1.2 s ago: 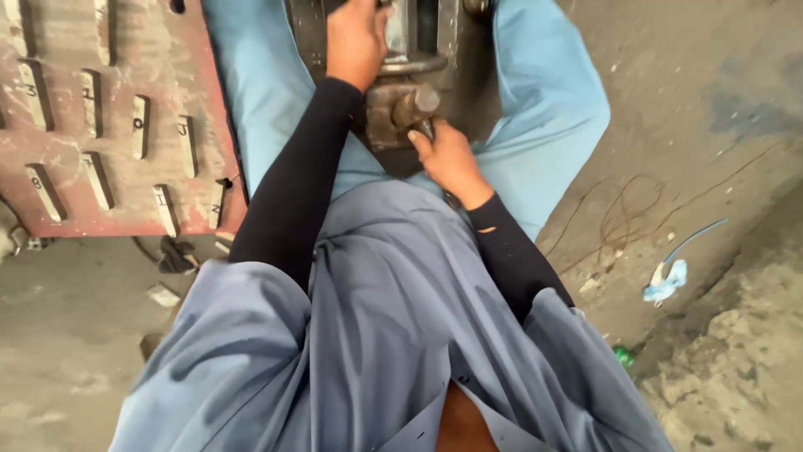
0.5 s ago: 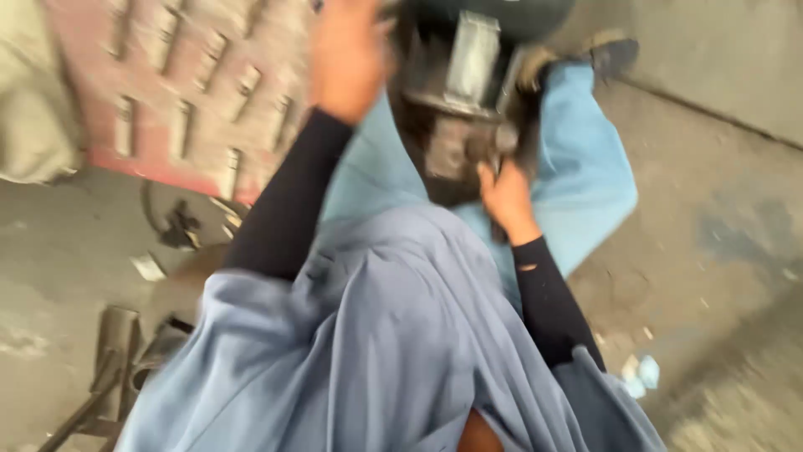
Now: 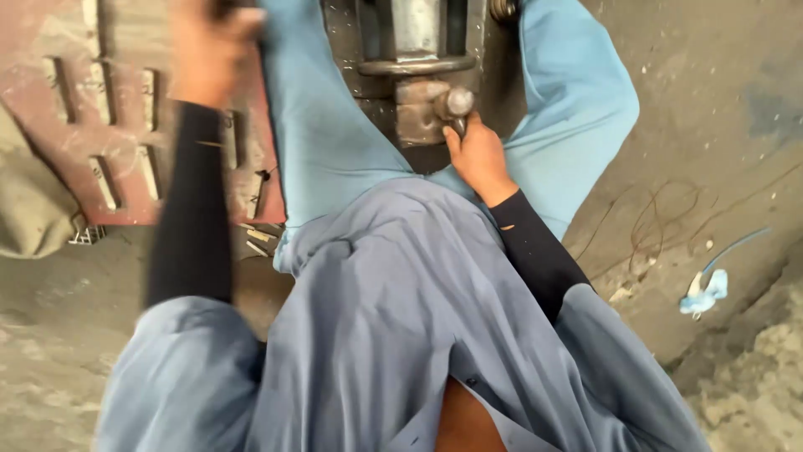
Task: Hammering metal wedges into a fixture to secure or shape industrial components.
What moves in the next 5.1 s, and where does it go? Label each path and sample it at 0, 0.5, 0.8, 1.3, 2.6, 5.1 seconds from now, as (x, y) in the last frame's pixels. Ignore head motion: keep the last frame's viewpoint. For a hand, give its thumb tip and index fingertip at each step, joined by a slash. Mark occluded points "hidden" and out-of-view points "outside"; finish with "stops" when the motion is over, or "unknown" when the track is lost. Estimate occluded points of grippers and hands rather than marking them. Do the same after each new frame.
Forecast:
steel hammer: (453, 107) (450, 110) (662, 77) (469, 109) (662, 95) (449, 105)
steel number punch: (276, 29) (408, 5) (417, 4) hidden (177, 48) (177, 48)
steel number punch: (93, 25) (93, 25) (93, 25) hidden (424, 36) hidden
left hand: (257, 21)/outside (406, 8)/(399, 5) (410, 19)/outside (165, 0)/outside (415, 48)/(421, 28) (103, 41)/(87, 30)
right hand: (446, 128)/(464, 119) (444, 130)/(461, 118) (525, 66)/(504, 61) (458, 131)/(477, 117) (574, 116)/(549, 86) (444, 125)/(460, 112)

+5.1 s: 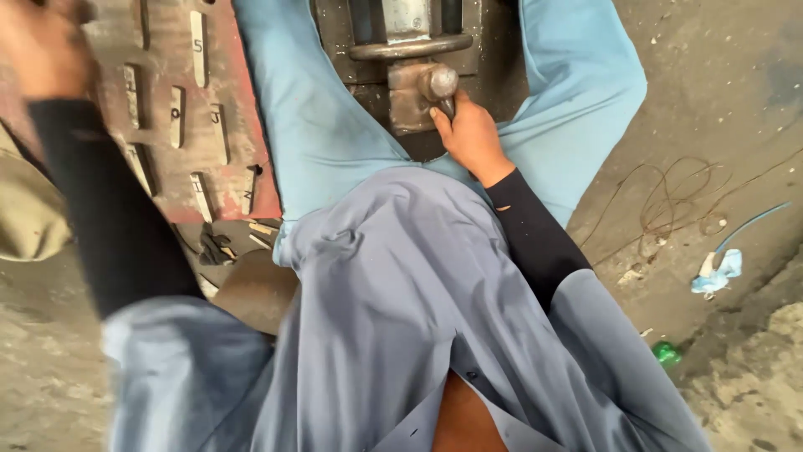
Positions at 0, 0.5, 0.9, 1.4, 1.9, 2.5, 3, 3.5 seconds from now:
steel hammer: (439, 87) (442, 92) (435, 92) (460, 8) (461, 94) (464, 98) (533, 13) (453, 85)
steel number punch: hidden hidden hidden hidden hidden (399, 5) (434, 1) hidden
left hand: (75, 12)/outside (397, 5)/(388, 9) unknown
right hand: (433, 108)/(451, 95) (436, 115)/(455, 100) (431, 118)/(449, 108) (459, 72)/(470, 74) (447, 121)/(464, 107) (453, 126)/(464, 125) (495, 61)/(507, 38) (446, 116)/(468, 103)

